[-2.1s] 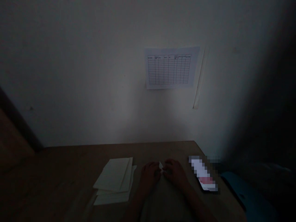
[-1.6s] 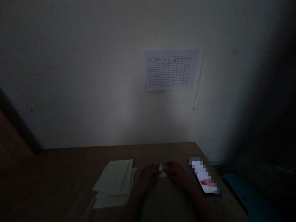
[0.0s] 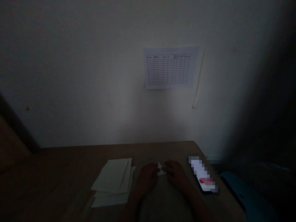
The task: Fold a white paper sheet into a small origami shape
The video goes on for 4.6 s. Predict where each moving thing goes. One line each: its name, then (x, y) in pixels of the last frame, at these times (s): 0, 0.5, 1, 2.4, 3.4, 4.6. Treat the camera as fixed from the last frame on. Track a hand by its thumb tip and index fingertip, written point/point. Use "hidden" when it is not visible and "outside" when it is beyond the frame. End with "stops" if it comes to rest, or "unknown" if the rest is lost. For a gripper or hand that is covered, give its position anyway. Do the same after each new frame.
folded white origami paper: (160, 169) (162, 169) (161, 171) (161, 168) (160, 174) (160, 176)

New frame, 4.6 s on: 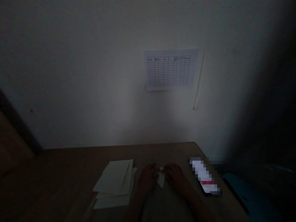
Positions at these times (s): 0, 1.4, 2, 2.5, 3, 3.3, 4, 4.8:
folded white origami paper: (161, 177) (161, 176) (160, 176) (161, 175) (162, 176) (162, 177) (162, 177) (162, 170)
left hand: (156, 176)/(160, 170) (158, 183)/(158, 179) (157, 181)/(157, 180) (156, 176)/(158, 179) (156, 180)/(158, 179) (157, 183)/(159, 173) (157, 179)/(160, 172) (157, 170)/(158, 166)
right hand: (167, 177)/(162, 172) (166, 185)/(163, 178) (165, 184)/(164, 178) (165, 180)/(164, 179) (169, 177)/(165, 174) (170, 177)/(166, 175) (168, 178)/(165, 169) (165, 168)/(164, 163)

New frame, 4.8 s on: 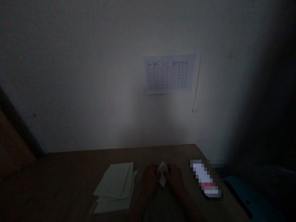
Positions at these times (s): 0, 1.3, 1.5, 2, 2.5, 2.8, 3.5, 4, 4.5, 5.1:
left hand: (158, 173)/(159, 169) (158, 175)/(159, 170) (159, 175)/(159, 170) (158, 176)/(159, 171) (159, 183)/(160, 172) (160, 187)/(159, 171) (164, 191)/(160, 168) (163, 192)/(159, 169) (163, 191)/(160, 169) (161, 176)/(160, 170)
right hand: (166, 171)/(165, 165) (167, 174)/(165, 167) (168, 175)/(165, 167) (169, 176)/(165, 169) (168, 178)/(165, 170) (168, 178)/(165, 170) (167, 178)/(164, 170) (167, 175)/(164, 169) (167, 173)/(165, 170) (165, 175)/(165, 173)

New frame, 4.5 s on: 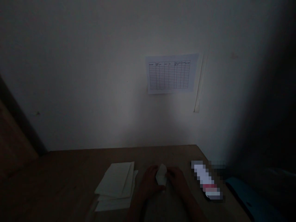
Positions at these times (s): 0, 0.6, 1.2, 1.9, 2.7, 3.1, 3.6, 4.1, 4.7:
folded white origami paper: (161, 175) (162, 176) (159, 175) (159, 177) (160, 178) (161, 179) (162, 181) (162, 181) (161, 179)
left hand: (164, 191)/(160, 169) (161, 176)/(160, 170) (160, 165)/(160, 163) (162, 165)/(162, 166) (164, 171)/(162, 168) (163, 171)/(162, 171) (164, 173)/(163, 172) (163, 169)/(162, 170) (161, 165)/(161, 166)
right hand: (167, 173)/(165, 170) (165, 175)/(166, 173) (165, 174)/(164, 172) (163, 176)/(162, 176) (165, 178)/(166, 178) (164, 175)/(164, 177) (165, 176)/(165, 179) (164, 177)/(166, 179) (166, 175)/(165, 176)

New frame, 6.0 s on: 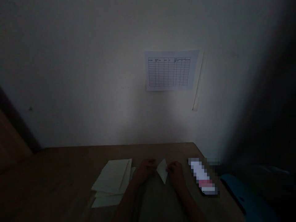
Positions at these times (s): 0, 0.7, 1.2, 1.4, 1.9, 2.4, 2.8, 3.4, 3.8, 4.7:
left hand: (155, 172)/(157, 167) (158, 174)/(157, 170) (158, 175)/(157, 172) (158, 175)/(156, 173) (158, 174)/(156, 170) (158, 174)/(157, 168) (154, 172)/(155, 167) (157, 175)/(157, 170) (159, 186)/(157, 171) (156, 175)/(157, 169)
right hand: (168, 168)/(167, 170) (166, 171)/(164, 171) (166, 172)/(164, 171) (165, 172)/(164, 172) (167, 173)/(166, 169) (166, 175)/(162, 175) (166, 173)/(163, 172) (166, 175)/(163, 171) (165, 177)/(163, 172) (167, 173)/(165, 172)

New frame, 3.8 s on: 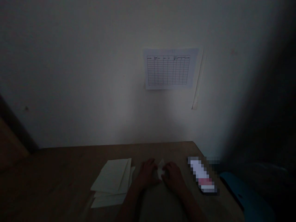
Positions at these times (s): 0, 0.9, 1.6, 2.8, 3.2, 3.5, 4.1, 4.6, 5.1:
folded white origami paper: (160, 170) (161, 170) (161, 168) (157, 164) (159, 163) stops
left hand: (159, 185)/(157, 170) (156, 174)/(157, 168) (155, 168)/(155, 164) (153, 168)/(153, 163) (157, 170)/(160, 162) (161, 171)/(162, 162) (161, 168)/(160, 159) (160, 167)/(159, 159) (158, 165)/(157, 157)
right hand: (165, 176)/(163, 171) (166, 171)/(164, 171) (163, 181)/(163, 169) (167, 175)/(159, 170) (168, 172)/(161, 168) stops

